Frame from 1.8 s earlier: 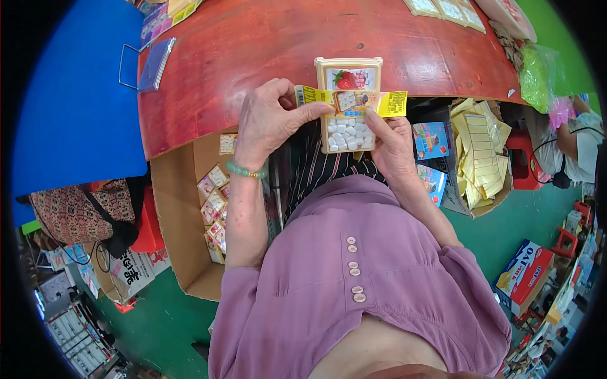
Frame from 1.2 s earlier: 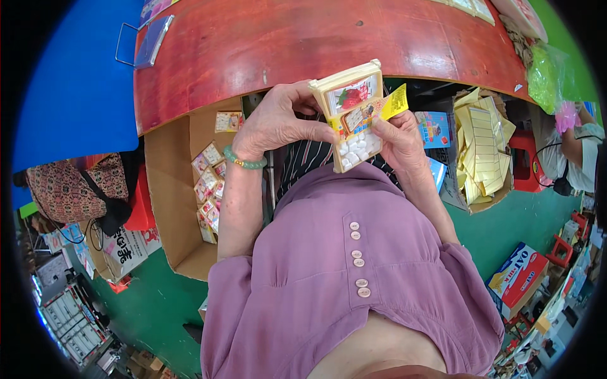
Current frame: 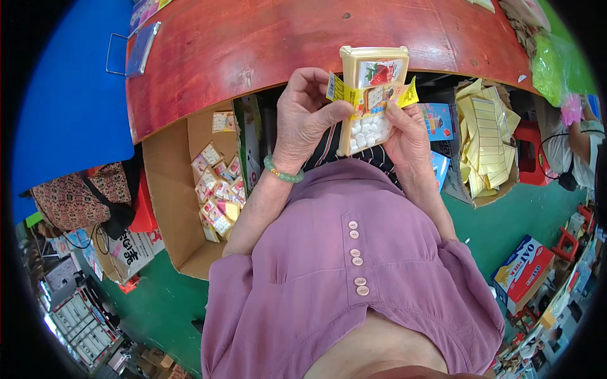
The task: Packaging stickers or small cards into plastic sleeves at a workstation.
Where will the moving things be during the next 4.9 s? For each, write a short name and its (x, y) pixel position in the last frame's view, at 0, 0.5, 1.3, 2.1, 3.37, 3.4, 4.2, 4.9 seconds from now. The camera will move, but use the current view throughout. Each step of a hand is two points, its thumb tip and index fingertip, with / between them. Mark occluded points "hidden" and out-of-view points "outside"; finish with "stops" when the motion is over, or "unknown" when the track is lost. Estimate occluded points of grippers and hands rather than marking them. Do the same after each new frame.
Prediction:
cream candy box with yellow wraparound label: (373, 99) (367, 88) (334, 90) (321, 85) (349, 96) (350, 96) (360, 180) (354, 202)
left hand: (350, 109)/(329, 75) (342, 90)/(332, 74) (341, 108)/(335, 78) (332, 105)/(323, 77) (355, 115)/(353, 87) (352, 113)/(351, 86) (334, 150)/(334, 146) (331, 182)/(334, 172)
right hand: (390, 104)/(380, 84) (385, 102)/(383, 83) (365, 111)/(367, 92) (351, 98)/(396, 73) (364, 102)/(358, 91) (366, 102)/(359, 90) (377, 168)/(363, 156) (363, 197)/(350, 187)

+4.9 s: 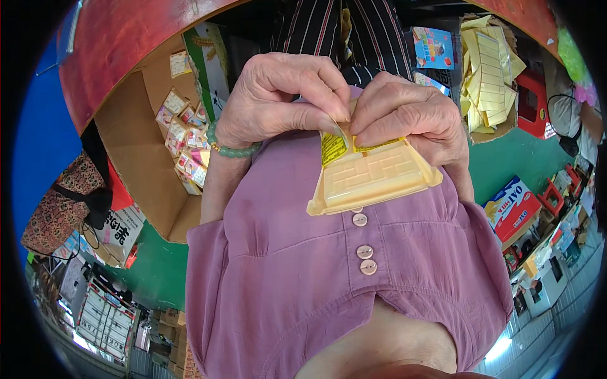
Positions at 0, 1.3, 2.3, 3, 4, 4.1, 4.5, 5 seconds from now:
cream candy box with yellow wraparound label: (370, 166) (370, 151) (386, 134) (265, 147) hidden hidden hidden hidden
left hand: (334, 135)/(339, 121) (359, 136)/(373, 103) (338, 154)/(361, 82) (247, 127)/(252, 80) unknown
right hand: (382, 159)/(363, 143) (367, 166)/(368, 140) (351, 179)/(334, 160) (281, 159)/(227, 156) unknown

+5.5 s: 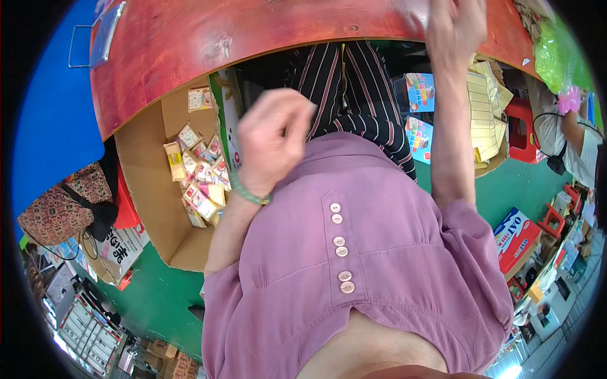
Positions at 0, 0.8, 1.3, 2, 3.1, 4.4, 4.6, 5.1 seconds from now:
empty yellow sticker backing sheet: (343, 64) (334, 73) (306, 99) (308, 110) (377, 104) hidden hidden hidden
left hand: (302, 107)/(301, 101) (328, 106)/(325, 104) (285, 139)/(281, 144) (287, 160)/(288, 137) (336, 110)/(338, 107) (180, 10)/(187, 16) unknown
right hand: outside (394, 105)/(395, 105) (348, 94)/(348, 73) (348, 118)/(343, 109) (414, 134)/(409, 138) (467, 106)/(463, 95) (403, 33)/(407, 32) (382, 45)/(393, 41)

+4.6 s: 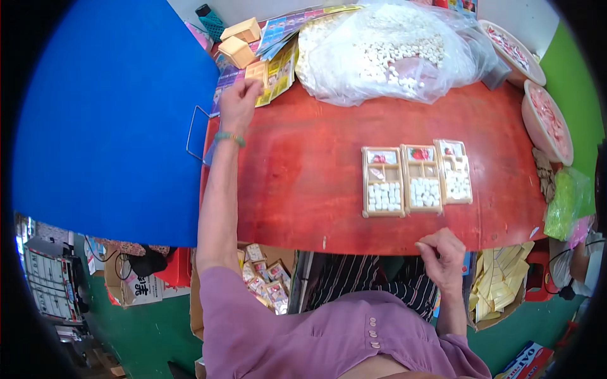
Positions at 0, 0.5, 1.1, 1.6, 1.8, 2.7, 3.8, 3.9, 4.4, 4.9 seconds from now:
multicolored sticker sheet: (289, 27) (289, 27) (307, 15) (314, 11) (313, 11) outside (333, 223) (331, 223) (340, 204) (364, 201)
left hand: (261, 85)/(262, 86) (285, 39)/(274, 32) (295, 43)/(289, 41) (310, 34)/(305, 32) (309, 36)/(303, 35) (264, 15)/(259, 21) (293, 258)/(284, 251) (275, 251)/(262, 241) (283, 252)/(250, 234) (275, 203)/(240, 180)
right hand: (422, 245)/(425, 245) (410, 249)/(417, 248) (406, 250)/(416, 246) (404, 252)/(415, 248) (404, 251)/(415, 247) (405, 245)/(414, 244) (371, 258)/(372, 242) (374, 258)/(374, 243) (392, 258)/(392, 245) (422, 246)/(425, 233)

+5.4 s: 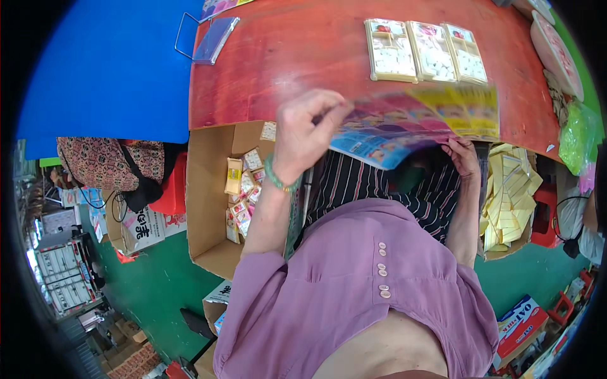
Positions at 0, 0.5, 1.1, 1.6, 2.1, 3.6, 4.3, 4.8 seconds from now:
multicolored sticker sheet: (413, 121) (423, 166) (380, 153) (384, 158) (384, 156) (382, 159) (403, 153) (392, 146)
left hand: (341, 105)/(340, 105) (382, 175)/(378, 175) (351, 142)/(353, 136) (377, 139)/(380, 138) (373, 130)/(377, 127) (346, 132)/(353, 138) (366, 131)/(376, 140) (363, 122)/(363, 118)
right hand: (452, 141)/(450, 133) (461, 136)/(452, 134) (427, 139)/(439, 139) (379, 191)/(392, 159) (382, 189)/(397, 179) (394, 211)/(394, 211) (403, 172)/(404, 163) (373, 170)/(384, 134)

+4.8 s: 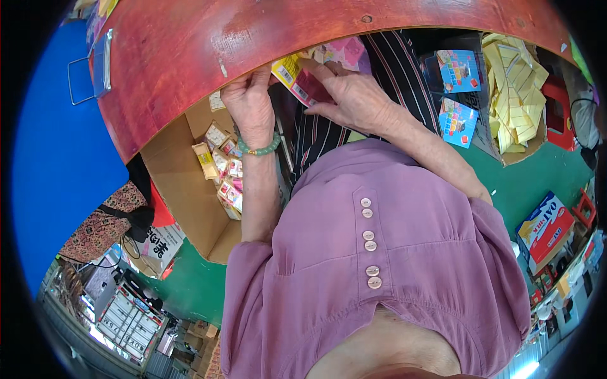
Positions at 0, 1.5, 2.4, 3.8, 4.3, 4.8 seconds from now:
multicolored sticker sheet: (322, 68) (327, 83) (327, 81) (328, 76) (330, 76) (335, 76)
left hand: (265, 58)/(263, 53) (291, 99)/(294, 92) (297, 99)/(299, 93) (298, 106)/(302, 102) (301, 111)/(303, 108) (306, 115)/(307, 112)
right hand: (312, 109)/(307, 57) (312, 99)/(306, 82) (315, 97)/(308, 89) (315, 103)/(309, 94) (327, 107)/(312, 96) (325, 107)/(320, 99)

